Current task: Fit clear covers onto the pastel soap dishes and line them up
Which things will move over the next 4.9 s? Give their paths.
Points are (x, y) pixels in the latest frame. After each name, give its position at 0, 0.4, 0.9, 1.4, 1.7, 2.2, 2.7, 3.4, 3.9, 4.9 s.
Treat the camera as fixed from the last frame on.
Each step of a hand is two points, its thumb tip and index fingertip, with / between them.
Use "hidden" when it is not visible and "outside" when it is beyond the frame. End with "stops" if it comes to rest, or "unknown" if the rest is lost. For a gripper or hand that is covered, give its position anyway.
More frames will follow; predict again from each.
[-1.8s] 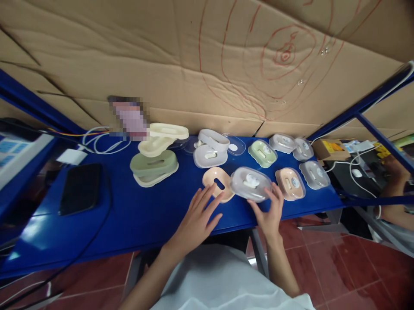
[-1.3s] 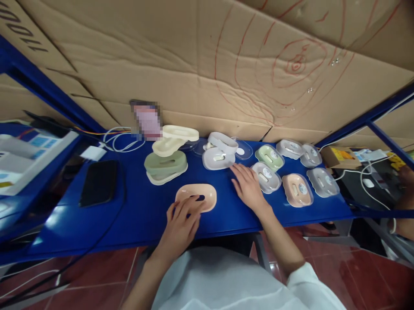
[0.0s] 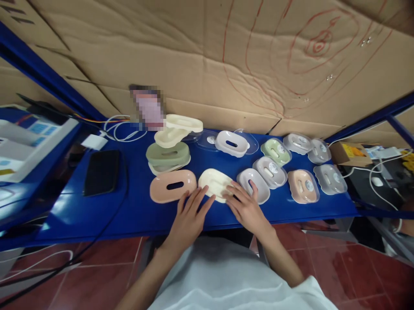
peach slotted soap dish tray: (173, 186) (173, 186) (173, 186) (173, 186) (173, 186) (173, 186) (173, 186) (173, 186) (173, 186) (187, 189)
gray slotted soap dish tray: (254, 184) (236, 187) (214, 191) (216, 192) (217, 194) (220, 193) (221, 194) (219, 192) (221, 193) (303, 158)
cream soap dish base: (216, 184) (219, 198) hidden hidden hidden hidden hidden hidden hidden hidden
clear cover with sticker: (248, 143) (248, 143) (248, 143) (248, 145) (261, 145) (248, 176) (237, 189) (220, 190) (222, 191) (304, 156)
left hand: (200, 208)/(214, 197) (212, 207)/(222, 196) (205, 209)/(213, 199) (206, 208)/(213, 199) (206, 209)/(214, 200) (210, 206)/(218, 191) (212, 207)/(216, 189) (212, 206)/(215, 190) (212, 206)/(217, 192) (193, 207)/(198, 195)
right hand: (229, 201)/(222, 195) (247, 208)/(237, 195) (225, 207)/(212, 202) (248, 163)/(243, 155) (258, 147)/(256, 146) (266, 178)/(263, 172) (258, 180)/(250, 177) (224, 207)/(217, 191) (227, 208)/(218, 192) (301, 161)/(304, 152)

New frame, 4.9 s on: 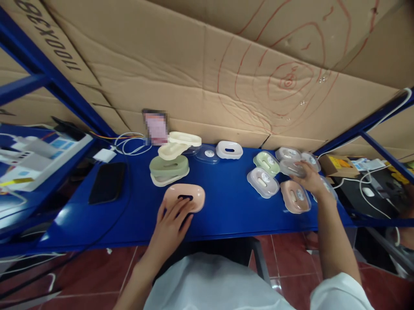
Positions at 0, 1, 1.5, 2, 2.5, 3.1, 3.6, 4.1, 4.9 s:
peach slotted soap dish tray: (184, 198) (191, 195) (206, 193) (219, 191) (230, 182) (204, 201) (197, 199) (191, 201) (198, 202)
gray slotted soap dish tray: (229, 150) (224, 170) (224, 174) (233, 161) stops
cream soap dish base: (173, 150) (173, 150) (173, 150) (186, 164) (202, 203) hidden hidden hidden hidden
cream soap dish base: (186, 139) (186, 139) (186, 139) (186, 139) (186, 139) (181, 143) (223, 183) stops
clear cover with sticker: (207, 154) (207, 154) (207, 154) (207, 154) (207, 154) (207, 154) (207, 154) (207, 154) (201, 201)
left hand: (189, 215)/(195, 204) (184, 212)/(190, 205) (180, 197)/(185, 183) (182, 177)/(184, 173) (187, 217)/(195, 210) (197, 217)/(202, 204) (191, 215)/(196, 208) (184, 219)/(188, 210) (197, 221)/(200, 202)
right hand: (292, 172)/(294, 164) (227, 179)/(225, 173) (227, 188)/(220, 175) (221, 206)/(218, 196) (235, 194)/(229, 188) (194, 158)/(190, 146) (233, 200)/(227, 192) (227, 190)/(221, 183) (214, 218)/(205, 205)

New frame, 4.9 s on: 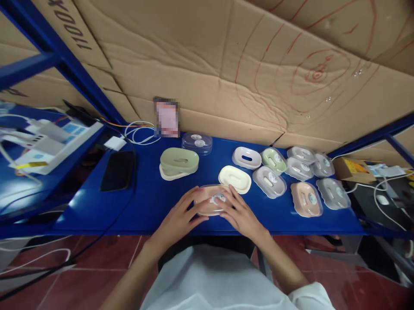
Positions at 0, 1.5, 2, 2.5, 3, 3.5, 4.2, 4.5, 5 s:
peach slotted soap dish tray: (212, 201) (207, 172) (208, 163) stops
gray slotted soap dish tray: (246, 158) (238, 185) (233, 204) (205, 213) (228, 198) (237, 194) (230, 197) (232, 198) (228, 194)
clear cover with sticker: (213, 199) (208, 171) (209, 162) stops
clear cover with sticker: (196, 139) (196, 139) (196, 139) (196, 139) (196, 139) (196, 139) (203, 142) (230, 186) (228, 192)
green slotted soap dish tray: (179, 160) (179, 160) (179, 160) (176, 166) (204, 198) (188, 200) stops
left hand: (206, 217)/(210, 199) (207, 198)/(215, 188) (223, 220)/(230, 214) (178, 175)/(180, 170) (193, 215)/(199, 212) (168, 202)/(178, 188) (195, 147)/(199, 139) (210, 202)/(224, 194) (199, 210)/(205, 201)
right hand: (223, 214)/(214, 201) (235, 202)/(230, 190) (241, 221)/(234, 210) (213, 229)/(207, 218) (225, 220)/(226, 199) (242, 213)/(244, 199) (236, 215)/(234, 202) (240, 213)/(259, 195) (236, 208)/(232, 195)

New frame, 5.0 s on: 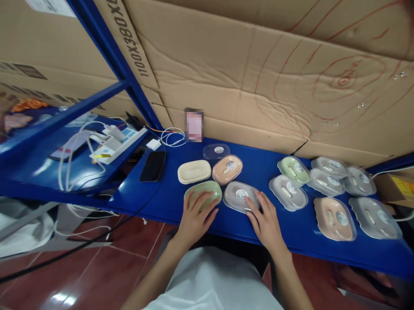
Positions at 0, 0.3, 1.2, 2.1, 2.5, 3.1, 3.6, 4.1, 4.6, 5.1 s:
gray slotted soap dish tray: (241, 197) (239, 196) (246, 202) (251, 163) (258, 161) (261, 161) stops
clear cover with sticker: (242, 195) (239, 193) (247, 200) (252, 161) (259, 159) stops
clear cover with sticker: (217, 152) (217, 152) (217, 152) (217, 152) (217, 152) (217, 152) (217, 152) (217, 152) (206, 153) (220, 185)
green slotted soap dish tray: (203, 195) (201, 194) (199, 198) (202, 197) (222, 209) (248, 198) (254, 190) (228, 196) (245, 201) (232, 193)
cream soap dish base: (194, 171) (194, 171) (194, 171) (194, 171) (194, 171) (200, 186) (216, 193) (224, 207) hidden hidden
left hand: (214, 209)/(219, 201) (210, 208)/(216, 201) (221, 210)/(229, 204) (202, 208)/(202, 202) (217, 221)/(220, 215) (200, 198)/(202, 196) (204, 205)/(206, 200) (214, 206)/(220, 187) (205, 172)/(205, 161) (212, 197)/(209, 194)
right hand: (250, 213)/(245, 199) (242, 210)/(241, 196) (246, 218)/(248, 201) (249, 175)/(251, 161) (254, 176)/(251, 161) (248, 217)/(243, 206) (260, 214)/(260, 201) (238, 213)/(228, 203) (249, 218)/(243, 209) (236, 208)/(245, 188)

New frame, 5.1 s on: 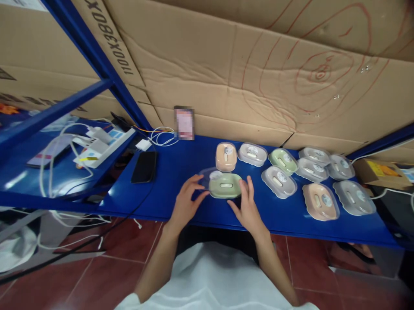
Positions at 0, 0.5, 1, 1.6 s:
clear cover with sticker: (214, 179) (223, 182) (224, 185) (230, 180)
left hand: (207, 191)/(204, 189) (214, 194)/(214, 182) (216, 198)/(215, 187) (222, 194)/(224, 184)
right hand: (231, 201)/(239, 180) (232, 194)/(226, 181) (233, 199)/(227, 187) (238, 197)/(237, 182)

